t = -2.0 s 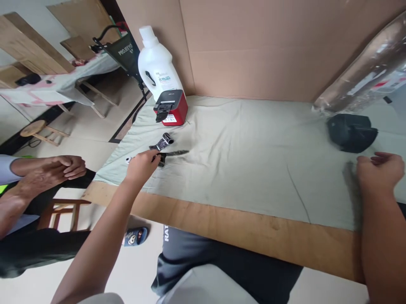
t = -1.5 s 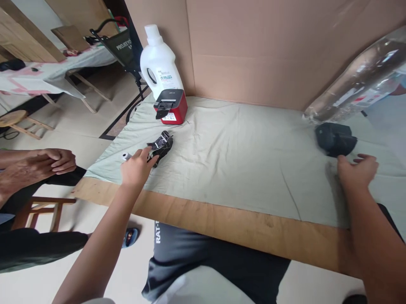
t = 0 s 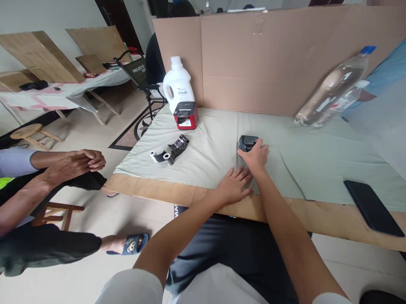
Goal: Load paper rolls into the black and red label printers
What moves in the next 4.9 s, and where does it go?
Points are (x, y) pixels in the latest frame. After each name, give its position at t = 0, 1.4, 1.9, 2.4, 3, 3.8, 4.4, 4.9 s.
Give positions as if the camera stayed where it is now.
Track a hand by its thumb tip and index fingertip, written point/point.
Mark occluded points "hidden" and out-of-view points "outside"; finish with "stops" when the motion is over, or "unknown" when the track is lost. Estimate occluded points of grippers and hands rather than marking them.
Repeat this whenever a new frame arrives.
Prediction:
right hand: (240, 152)/(254, 143) (270, 140)/(271, 143) (266, 140)/(264, 144) (259, 132)/(258, 136) (259, 134)/(255, 133) (260, 134)/(255, 134) (255, 136)/(251, 137) (255, 136)/(252, 136)

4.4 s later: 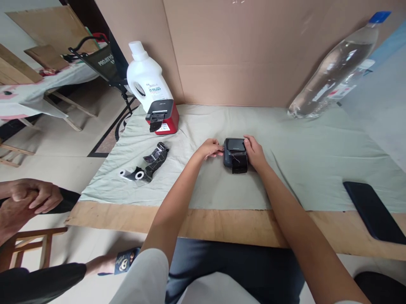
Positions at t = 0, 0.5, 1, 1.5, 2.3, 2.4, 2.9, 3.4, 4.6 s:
black paper roll with white core: hidden hidden hidden hidden hidden hidden (236, 145) (235, 146) (193, 161)
left hand: (228, 150)/(218, 146) (228, 150)/(218, 144) (226, 150)/(219, 144) (225, 145)/(215, 141) (217, 147)/(221, 142) (217, 148)/(223, 140) (227, 148)/(229, 134) (230, 153)/(230, 136) (194, 168)/(192, 157)
right hand: (245, 138)/(241, 138) (244, 139)/(241, 137) (246, 139)/(246, 134) (246, 140)/(247, 133) (246, 142)/(246, 131) (246, 142)/(246, 131) (244, 141)/(244, 130) (237, 143)/(237, 141) (192, 165)/(189, 157)

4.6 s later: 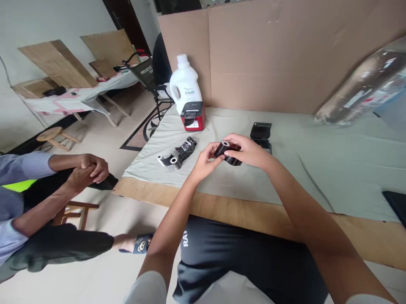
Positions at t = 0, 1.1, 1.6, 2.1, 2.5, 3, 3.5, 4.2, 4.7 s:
black label printer: (261, 139) (261, 139) (261, 139) (261, 139) (261, 139) (261, 139) (261, 139) (258, 147) (258, 151)
black paper roll with white core: (175, 160) (175, 160) (175, 160) (182, 149) (235, 135) (262, 145) (260, 148) (260, 151) hidden
black paper roll with white core: (226, 149) (160, 138) (159, 144) stops
right hand: (226, 153)/(222, 146) (159, 142)/(159, 138) (158, 151)/(157, 147) (180, 154)/(184, 148) (236, 133)/(236, 130) (265, 138)/(259, 136) (262, 139)/(255, 138) (265, 134)/(265, 128) (260, 145)/(258, 141)

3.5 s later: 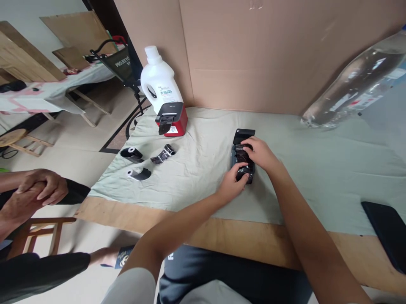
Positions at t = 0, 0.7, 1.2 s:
left hand: (249, 175)/(247, 166) (248, 176)/(252, 176) (247, 175)/(252, 176)
right hand: (245, 147)/(238, 145) (248, 141)/(249, 134) (243, 153)/(242, 148)

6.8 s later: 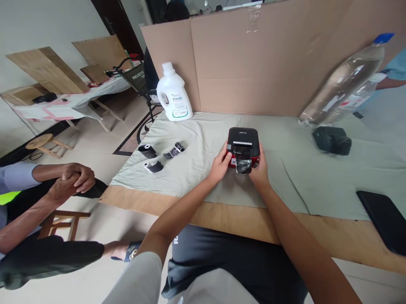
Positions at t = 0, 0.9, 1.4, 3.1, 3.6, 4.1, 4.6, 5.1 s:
red label printer with black lid: (243, 148) (243, 148) (243, 149) (243, 137) (241, 142) (240, 144) (242, 139) (242, 139)
black paper roll with white core: (147, 151) (147, 151) (147, 151) (147, 151) (147, 151) (145, 153) (171, 138) (223, 158)
left hand: (231, 152)/(229, 141) (231, 155)/(233, 148) (232, 155)/(232, 150) (229, 157)/(233, 149) (233, 160)/(235, 146) (228, 154)/(234, 146) (222, 153)/(226, 146) (217, 148)/(228, 157)
right hand: (239, 161)/(256, 141) (249, 160)/(254, 147) (258, 153)/(254, 145) (186, 133)/(187, 132) (168, 134)/(170, 128) (140, 155)/(146, 152) (171, 149)/(168, 133) (226, 169)/(214, 147)

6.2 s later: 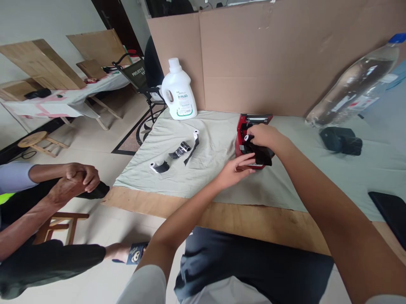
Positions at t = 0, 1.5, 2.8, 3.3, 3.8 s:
red label printer with black lid: (252, 144) (254, 148) (224, 110) (192, 120) (190, 122)
left hand: (255, 172)/(255, 153) (248, 156)/(244, 141) (210, 111)/(211, 102) (180, 119)/(181, 115) (177, 116)/(177, 114)
right hand: (255, 141)/(249, 140) (270, 140)/(263, 133) (221, 116)/(224, 100) unknown

